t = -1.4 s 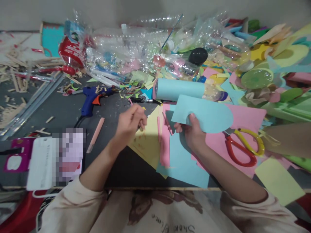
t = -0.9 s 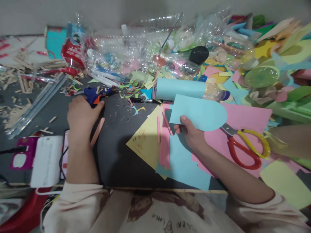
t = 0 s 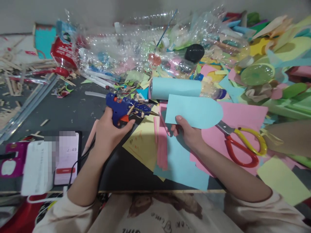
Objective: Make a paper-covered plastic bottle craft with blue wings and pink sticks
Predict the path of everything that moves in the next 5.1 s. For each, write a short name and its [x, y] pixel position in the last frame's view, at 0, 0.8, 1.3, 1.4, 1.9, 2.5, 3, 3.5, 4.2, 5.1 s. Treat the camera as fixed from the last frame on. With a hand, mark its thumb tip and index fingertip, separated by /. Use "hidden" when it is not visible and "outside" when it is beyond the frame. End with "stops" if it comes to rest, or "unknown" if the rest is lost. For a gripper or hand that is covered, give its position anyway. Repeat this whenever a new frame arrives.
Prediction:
light blue rounded paper wing: [194, 111] [192, 112] [192, 112] [192, 112] [192, 113] [190, 115] [188, 117] [185, 120] [186, 119] [191, 114]
blue hot glue gun: [123, 107] [130, 111] [130, 111] [130, 111] [130, 111] [128, 109] [123, 107] [117, 105] [96, 98] [90, 104]
left hand: [130, 121]/[119, 113] [128, 123]/[125, 118] [128, 123]/[125, 119] [128, 122]/[125, 119] [128, 122]/[125, 117] [126, 120]/[122, 116] [124, 117]/[120, 114] [120, 117]/[116, 112] [108, 109]/[93, 100] [129, 115]/[129, 118]
right hand: [175, 115]/[172, 130] [173, 114]/[172, 133] [173, 115]/[172, 134] [173, 116]/[172, 134] [173, 115]/[172, 135] [171, 116]/[172, 136] [169, 119]/[174, 138] [166, 124]/[173, 139] [166, 123]/[172, 139] [171, 117]/[172, 136]

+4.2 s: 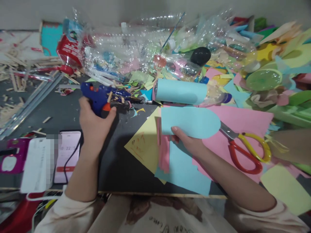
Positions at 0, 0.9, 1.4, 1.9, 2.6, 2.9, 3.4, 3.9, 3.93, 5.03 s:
light blue rounded paper wing: [190, 122] [197, 118] [197, 118] [191, 122] [190, 122] [189, 123] [187, 123] stops
blue hot glue gun: [101, 97] [95, 103] stops
pink rolled paper stick: [158, 131] [158, 131] [156, 113] [158, 118] [151, 117] [155, 120] [158, 122] stops
left hand: [112, 109]/[98, 99] [133, 116]/[132, 118] [153, 121]/[151, 125] [158, 123]/[157, 119] [155, 116]/[154, 117] [159, 120]/[159, 120] [160, 121]/[161, 121] [160, 121]/[161, 123] [160, 121]/[160, 123] [163, 123]/[160, 123]
right hand: [171, 125]/[175, 142] [176, 120]/[175, 138] [177, 119]/[175, 138] [171, 124]/[171, 142] [171, 124]/[171, 141] [170, 125]/[171, 142] stops

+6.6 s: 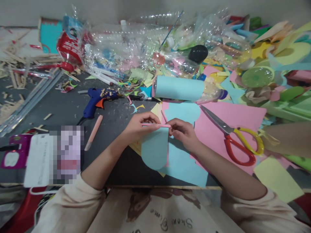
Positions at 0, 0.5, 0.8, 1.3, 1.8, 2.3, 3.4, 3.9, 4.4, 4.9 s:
light blue rounded paper wing: [155, 148] [158, 136] [159, 136] [161, 136] [162, 137] [161, 139] [164, 137] [162, 140] [162, 135] [162, 134]
pink rolled paper stick: [156, 125] [161, 120] [163, 121] [164, 121] [164, 120] [162, 123] [165, 121] [163, 123] [163, 118] [163, 117]
left hand: [163, 127]/[158, 125] [160, 121]/[157, 121] [162, 125]/[159, 122] [163, 124]/[158, 122] [162, 122]/[154, 121] [165, 124]/[161, 124] [161, 122]/[152, 121] [163, 126]/[163, 125] [157, 120]/[156, 119] [158, 118]/[150, 117]
right hand: [172, 131]/[166, 132] [165, 125]/[167, 124] [165, 123]/[166, 124] [167, 122]/[167, 124] [168, 120]/[169, 122] [165, 124]/[165, 124] [168, 121]/[167, 122] [165, 124]/[164, 126] [169, 118]/[169, 119] [170, 118]/[172, 119]

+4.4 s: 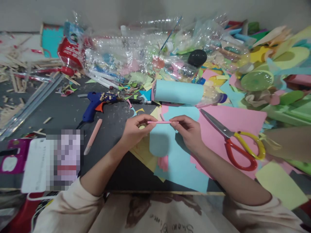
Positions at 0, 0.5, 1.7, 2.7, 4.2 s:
left hand: [157, 124]/[156, 123] [157, 122]/[150, 120] [155, 122]/[153, 122] [153, 121]/[151, 116] [161, 128]/[162, 128]

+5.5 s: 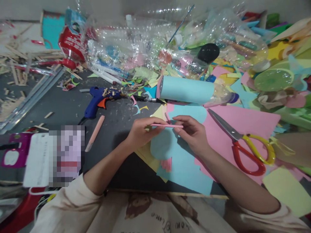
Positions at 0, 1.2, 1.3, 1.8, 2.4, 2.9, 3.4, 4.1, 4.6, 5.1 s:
light blue rounded paper wing: [164, 143] [162, 141] [162, 141] [142, 135] [138, 125] hidden hidden hidden [144, 135] [145, 130]
light blue paper wing with pink stick edge: [188, 113] [188, 113] [188, 113] [187, 117] [178, 126] [164, 143] [161, 143] [164, 148] [172, 146] [168, 147]
pink rolled paper stick: [167, 126] [163, 124] [163, 123] [147, 117] [145, 118] hidden hidden hidden [149, 118] [146, 113]
left hand: [167, 127]/[167, 128] [166, 126]/[165, 128] [164, 123]/[162, 125] [136, 109]/[138, 103] [168, 128]/[158, 134] [164, 126]/[163, 127] [163, 125]/[163, 126] [165, 126]/[166, 126] [143, 117]/[150, 116] [146, 114]/[148, 113]
right hand: [173, 127]/[172, 123] [173, 126]/[175, 125] [174, 124]/[176, 125] [170, 127]/[174, 131] [170, 134]/[171, 135] [167, 128]/[173, 129] [168, 129]/[169, 129] [170, 128]/[171, 131] [176, 125]/[176, 126] [173, 125]/[170, 125]

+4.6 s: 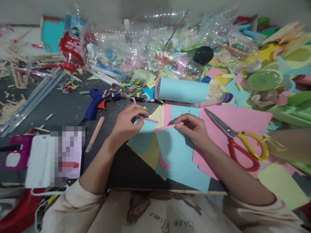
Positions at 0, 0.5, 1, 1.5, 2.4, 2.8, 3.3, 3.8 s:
light blue paper wing with pink stick edge: [170, 145] [167, 146] [163, 132] [160, 123] [142, 125] stops
pink rolled paper stick: [148, 118] [144, 114] [147, 113] [130, 103] stops
large pink paper sheet: [231, 142] [231, 142] [231, 142] [231, 142] [222, 145] [203, 153] [174, 150] [166, 167]
scissors with red and yellow handles: [235, 138] [235, 138] [235, 138] [235, 138] [235, 138] [208, 145] [225, 135] [232, 138]
left hand: [142, 118]/[149, 116] [145, 114]/[147, 114] [154, 120]/[154, 122] [148, 119]/[154, 118] [173, 143]/[183, 137] [175, 142]/[178, 134] [151, 127]/[154, 127] [156, 137]/[164, 128]
right hand: [173, 125]/[174, 125] [171, 125]/[168, 125] [170, 126]/[170, 117] [181, 118]/[175, 114] [194, 152]/[204, 162] [193, 146]/[191, 137] [216, 135]/[213, 127] [194, 146]/[190, 135]

